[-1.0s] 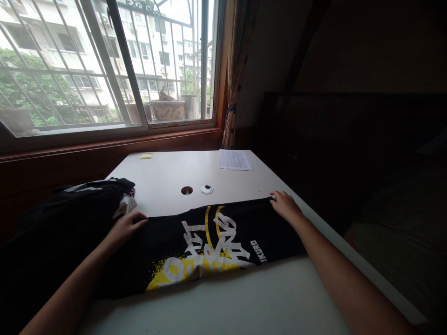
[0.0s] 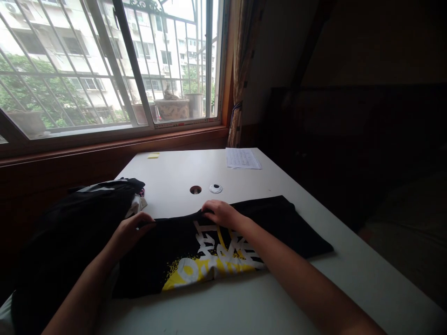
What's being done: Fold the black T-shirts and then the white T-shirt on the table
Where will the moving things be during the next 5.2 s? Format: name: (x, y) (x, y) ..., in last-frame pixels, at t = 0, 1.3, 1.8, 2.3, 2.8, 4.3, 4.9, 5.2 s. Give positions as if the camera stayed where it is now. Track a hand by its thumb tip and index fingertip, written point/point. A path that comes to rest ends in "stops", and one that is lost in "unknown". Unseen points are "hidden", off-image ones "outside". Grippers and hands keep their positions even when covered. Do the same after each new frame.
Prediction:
left hand: (156, 225)/(152, 223) (162, 219)/(158, 219) (159, 219)/(156, 219) (153, 224)/(147, 212) (137, 253)/(136, 230) (124, 265)/(123, 248) (183, 222)/(183, 217) (180, 228)/(176, 225)
right hand: (205, 215)/(202, 213) (279, 197)/(283, 197) (283, 196)/(286, 191) (291, 206)/(290, 196) (309, 226)/(307, 209) (328, 237)/(323, 234) (267, 212)/(265, 205) (274, 213)/(272, 213)

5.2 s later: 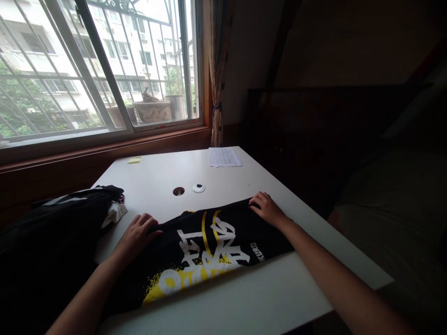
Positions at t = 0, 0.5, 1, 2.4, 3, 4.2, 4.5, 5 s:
left hand: (161, 231)/(158, 228) (158, 227)/(154, 230) (156, 224)/(151, 229) (151, 234)/(152, 219) (140, 229)/(140, 217) (130, 237)/(133, 236) (126, 232)/(129, 226) (128, 230)/(132, 226)
right hand: (251, 206)/(250, 206) (261, 201)/(261, 201) (256, 193)/(257, 195) (254, 202)/(254, 192) (266, 200)/(264, 194) (270, 202)/(271, 199) stops

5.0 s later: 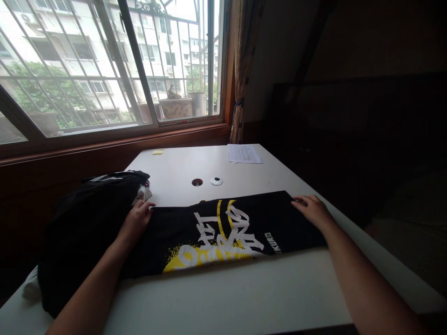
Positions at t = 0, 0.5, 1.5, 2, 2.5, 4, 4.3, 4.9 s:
black T-shirt with white and yellow print: (220, 233) (219, 232) (218, 230) (236, 230) stops
left hand: (153, 210)/(156, 207) (153, 209)/(156, 205) (174, 223)/(178, 208) (164, 219)/(165, 205) (161, 216)/(165, 207) stops
right hand: (293, 202)/(294, 200) (293, 202)/(295, 202) (292, 206)/(294, 199) (313, 204)/(316, 200) (310, 202)/(314, 199) stops

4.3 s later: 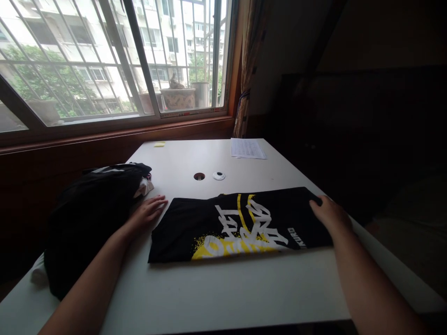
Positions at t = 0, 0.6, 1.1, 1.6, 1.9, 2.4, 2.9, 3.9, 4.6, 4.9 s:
black T-shirt with white and yellow print: (240, 224) (239, 225) (239, 224) (239, 225) (247, 225) (250, 226) (215, 237) (223, 240) (242, 237) (241, 237)
left hand: (164, 210)/(168, 203) (164, 210)/(168, 203) (164, 210)/(168, 203) (165, 210)/(168, 203) (164, 210)/(168, 202) (164, 211)/(168, 203) (163, 212)/(169, 204) (184, 232)/(191, 211) (193, 244)/(202, 236) (193, 233)/(197, 230)
right hand: (311, 200)/(317, 199) (311, 201)/(317, 199) (311, 200)/(316, 198) (315, 206)/(325, 210) (331, 200)/(338, 203) (284, 179)/(282, 174) (215, 211)/(215, 210) (272, 222)/(266, 209) (268, 203)/(266, 199) (246, 275)/(246, 256)

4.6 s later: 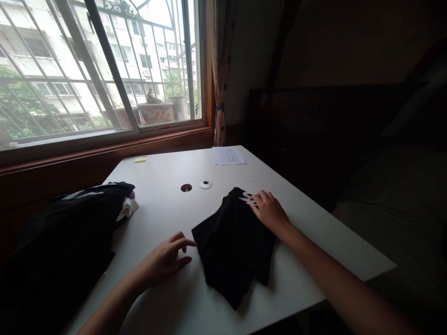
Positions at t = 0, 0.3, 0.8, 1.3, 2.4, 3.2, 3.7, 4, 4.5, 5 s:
black T-shirt with white and yellow print: (235, 242) (234, 242) (240, 238) (238, 239) (234, 244) (232, 245) (232, 245) (232, 250) (230, 251) (229, 248)
left hand: (189, 259)/(197, 249) (187, 247)/(191, 243) (210, 257)/(216, 232) (218, 217)/(226, 212) (187, 231)/(200, 229) (181, 237)/(196, 238) (195, 240)/(201, 218) (191, 261)/(204, 235) (200, 320)/(223, 292) (180, 217)/(183, 213)
right hand: (253, 204)/(251, 201) (243, 279)/(241, 260) (275, 261)/(261, 259) (282, 223)/(279, 221) (248, 299)/(243, 299) (252, 291)/(251, 290) (258, 247)/(258, 226) (256, 238)/(251, 221) (239, 212)/(234, 206) (236, 197)/(231, 194)

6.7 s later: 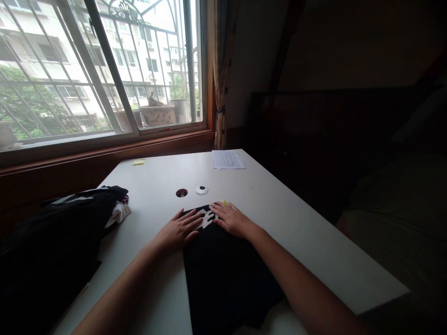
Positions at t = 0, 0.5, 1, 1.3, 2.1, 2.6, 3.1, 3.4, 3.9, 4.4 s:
left hand: (196, 233)/(206, 219) (186, 227)/(195, 217) (185, 227)/(180, 237) (184, 221)/(179, 228) (184, 219)/(180, 225) (185, 213)/(180, 219) (179, 214)/(176, 220) (178, 211)/(176, 217) (204, 229)/(209, 217) (184, 218)/(184, 206)
right hand: (216, 219)/(209, 207) (226, 210)/(224, 199) (226, 210)/(225, 199) (226, 210)/(225, 200) (226, 211)/(225, 199) (226, 211)/(225, 200) (226, 211)/(225, 200) (226, 212)/(225, 200) (226, 211)/(224, 200) (231, 209)/(227, 202)

